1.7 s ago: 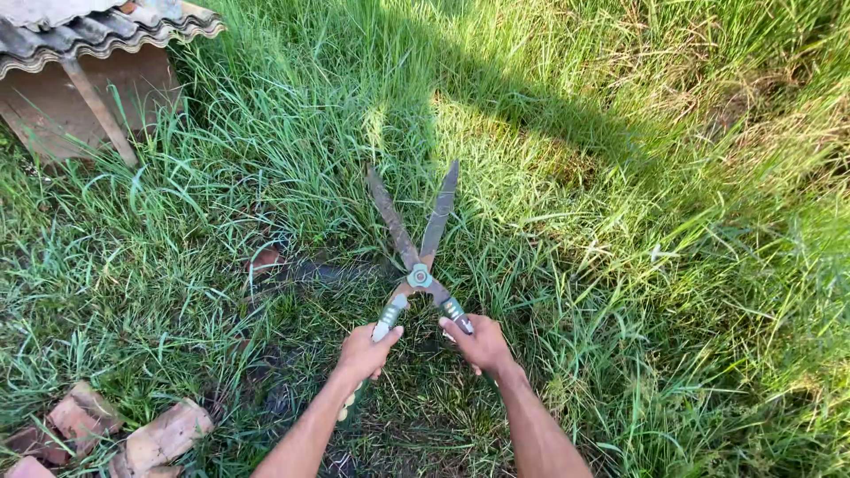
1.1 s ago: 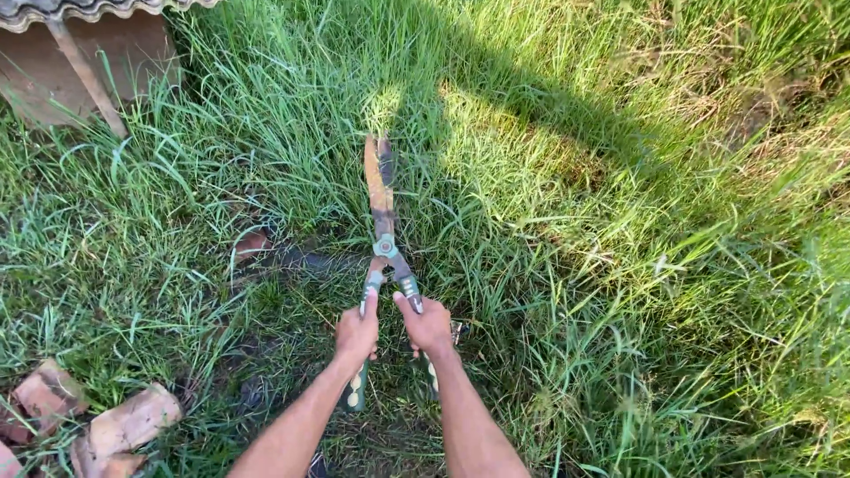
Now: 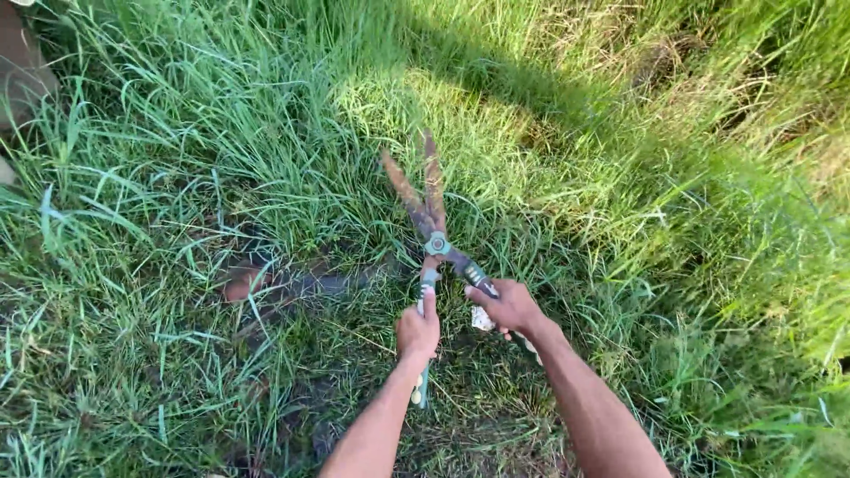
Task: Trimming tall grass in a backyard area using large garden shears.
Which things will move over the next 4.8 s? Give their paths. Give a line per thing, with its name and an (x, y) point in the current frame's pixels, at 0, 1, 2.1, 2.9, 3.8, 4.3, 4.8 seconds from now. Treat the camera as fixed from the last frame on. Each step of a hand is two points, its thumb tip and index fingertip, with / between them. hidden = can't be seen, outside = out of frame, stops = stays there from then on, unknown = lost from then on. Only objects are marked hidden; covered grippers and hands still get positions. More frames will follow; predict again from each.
green-handled garden shears: (437, 244) (439, 262) (439, 298) (407, 281) (439, 292) (401, 281) (428, 295)
left hand: (431, 292)/(435, 324) (427, 306)/(428, 336) (416, 336)/(416, 361) (408, 331)/(418, 353) (412, 329)/(411, 350) (401, 333)/(410, 352) (407, 342)/(402, 363)
right hand: (469, 290)/(483, 308) (479, 300)/(483, 319) (468, 330)/(470, 351) (432, 322)/(435, 340) (468, 320)/(474, 340) (427, 320)/(430, 337) (462, 327)/(468, 345)

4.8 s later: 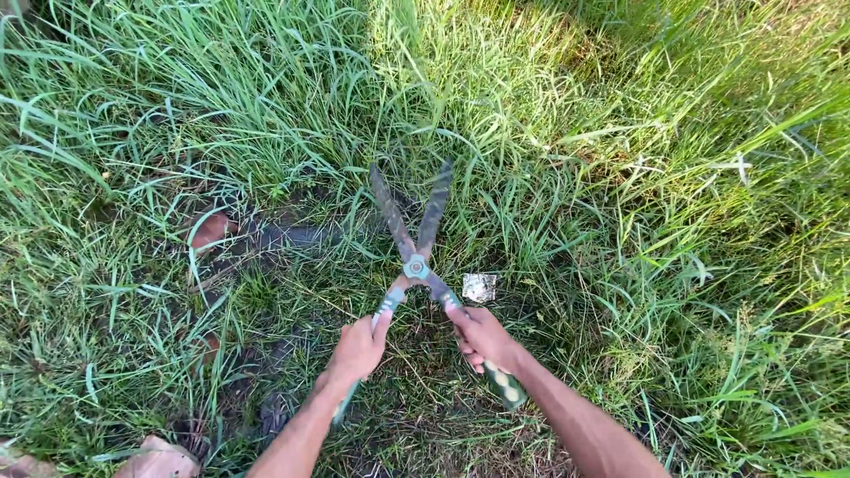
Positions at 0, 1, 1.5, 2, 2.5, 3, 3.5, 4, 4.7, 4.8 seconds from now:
green-handled garden shears: (416, 267) (405, 253) (419, 254) (427, 288) (410, 243) (420, 262) (429, 268) (383, 217) (407, 270) (422, 277)
left hand: (387, 320)/(383, 342) (400, 313)/(407, 335) (395, 311)/(395, 329) (392, 330)/(384, 352) (400, 293)/(403, 315) (395, 312)/(388, 329) (388, 305)/(381, 324) (385, 276)/(394, 296) (386, 325)/(383, 345) (391, 328)/(388, 344)
right hand: (452, 310)/(456, 333) (427, 302)/(431, 326) (451, 303)/(456, 326) (465, 326)/(475, 347) (424, 289)/(417, 309) (446, 307)/(448, 328) (465, 304)/(472, 329) (411, 268)/(410, 288) (443, 310)/(456, 336) (457, 320)/(467, 344)

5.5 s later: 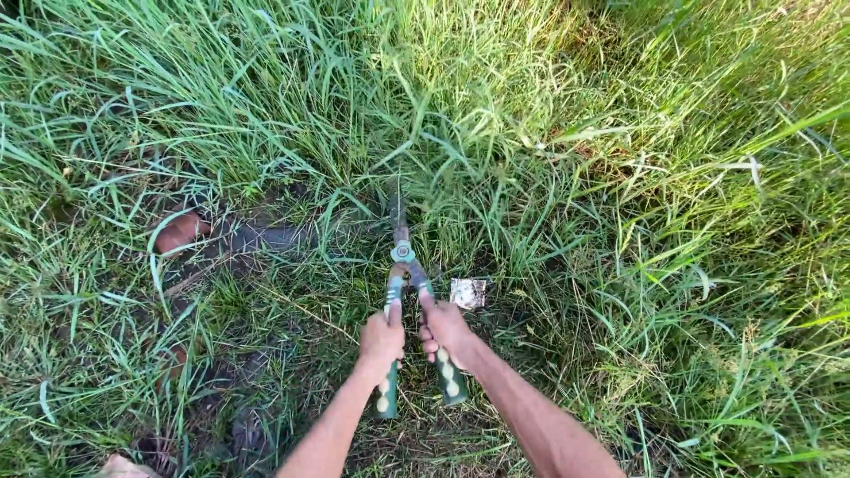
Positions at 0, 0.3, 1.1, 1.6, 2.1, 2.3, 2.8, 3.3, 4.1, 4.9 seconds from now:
green-handled garden shears: (402, 252) (411, 261) (395, 263) (363, 258) (421, 257) (432, 214) (391, 189) (384, 189) (443, 222) (393, 176)
left hand: (397, 310)/(403, 328) (397, 319)/(399, 342) (401, 333)/(412, 343) (361, 331)/(369, 344) (385, 312)/(381, 329) (398, 271)/(398, 291) (389, 266)/(403, 281) (382, 265)/(395, 280) (400, 278)/(395, 291) (378, 249)/(387, 270)
right hand: (424, 297)/(421, 323) (427, 313)/(421, 338) (430, 320)/(432, 344) (408, 313)/(417, 338) (460, 304)/(462, 330) (459, 264)/(458, 293) (425, 252)/(426, 281) (414, 252)/(423, 283) (478, 273)/(478, 302) (416, 239)/(411, 268)

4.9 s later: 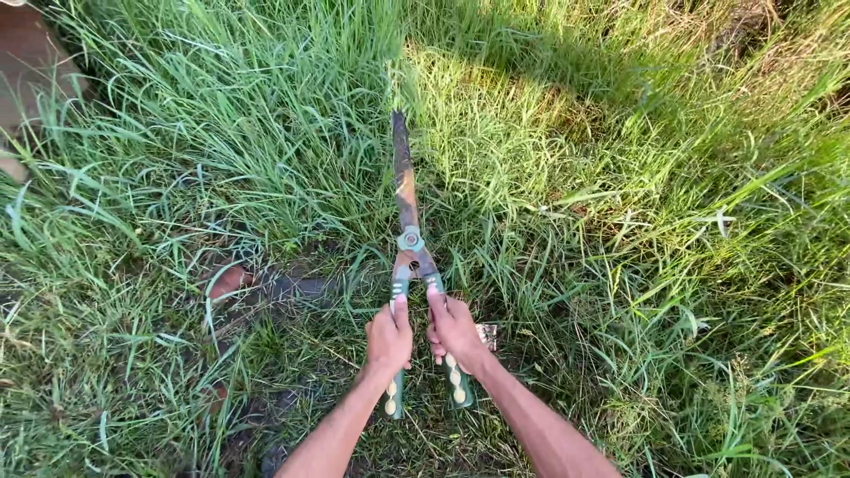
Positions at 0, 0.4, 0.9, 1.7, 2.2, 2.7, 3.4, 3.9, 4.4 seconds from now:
green-handled garden shears: (410, 239) (429, 274) (478, 314) (471, 300) (452, 291) (472, 345) (450, 267) (457, 281) (476, 291)
left hand: (397, 301)/(405, 320) (406, 331)/(397, 355) (442, 363)/(435, 385) (453, 359)/(455, 378) (433, 352)/(437, 371) (422, 391)/(417, 401) (438, 325)/(442, 349) (433, 339)/(434, 359) (432, 331)/(422, 351)
right hand: (431, 292)/(427, 318) (457, 320)/(459, 350) (504, 364)/(504, 393) (486, 353)/(478, 379) (470, 348)/(462, 375) (513, 395)/(524, 421) (470, 318)/(462, 342) (482, 336)/(477, 360) (513, 337)/(513, 361)

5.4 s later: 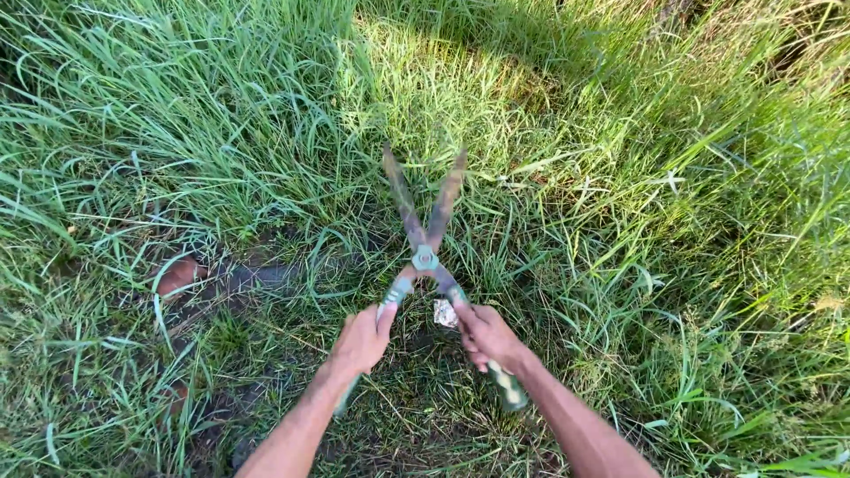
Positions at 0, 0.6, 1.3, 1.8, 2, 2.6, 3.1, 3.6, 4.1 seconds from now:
green-handled garden shears: (425, 259) (425, 304) (409, 294) (454, 330) (461, 330) (401, 298) (431, 341) (432, 320) (416, 282)
left hand: (391, 311)/(387, 333) (404, 352)/(405, 382) (387, 355)/(390, 370) (421, 379)/(416, 394) (427, 379)/(423, 392) (395, 363)/(406, 373) (392, 391)/(390, 401) (396, 366)/(394, 379) (407, 339)/(414, 356)
right hand: (458, 304)/(459, 331) (449, 347)/(451, 372) (437, 344)/(442, 369) (493, 375)/(502, 401) (499, 375)/(510, 401) (424, 351)/(426, 377) (477, 379)/(492, 403) (473, 359)/(482, 380) (434, 334)/(432, 357)

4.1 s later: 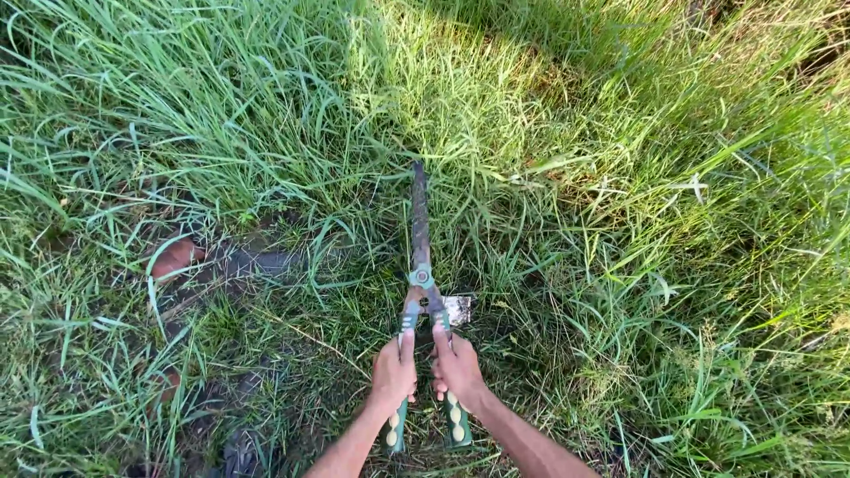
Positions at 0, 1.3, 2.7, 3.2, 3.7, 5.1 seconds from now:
green-handled garden shears: (421, 276) (402, 267) (381, 250) (429, 276) (442, 305) (425, 296)
left hand: (408, 335)/(415, 352) (392, 328)/(400, 348) (381, 312)/(392, 330) (401, 332)/(402, 352) (406, 351)/(402, 366) (401, 357)/(399, 369)
right hand: (438, 332)/(435, 355) (419, 324)/(421, 348) (409, 299)/(412, 322) (459, 327)/(462, 353) (480, 346)/(488, 372) (453, 347)/(456, 375)

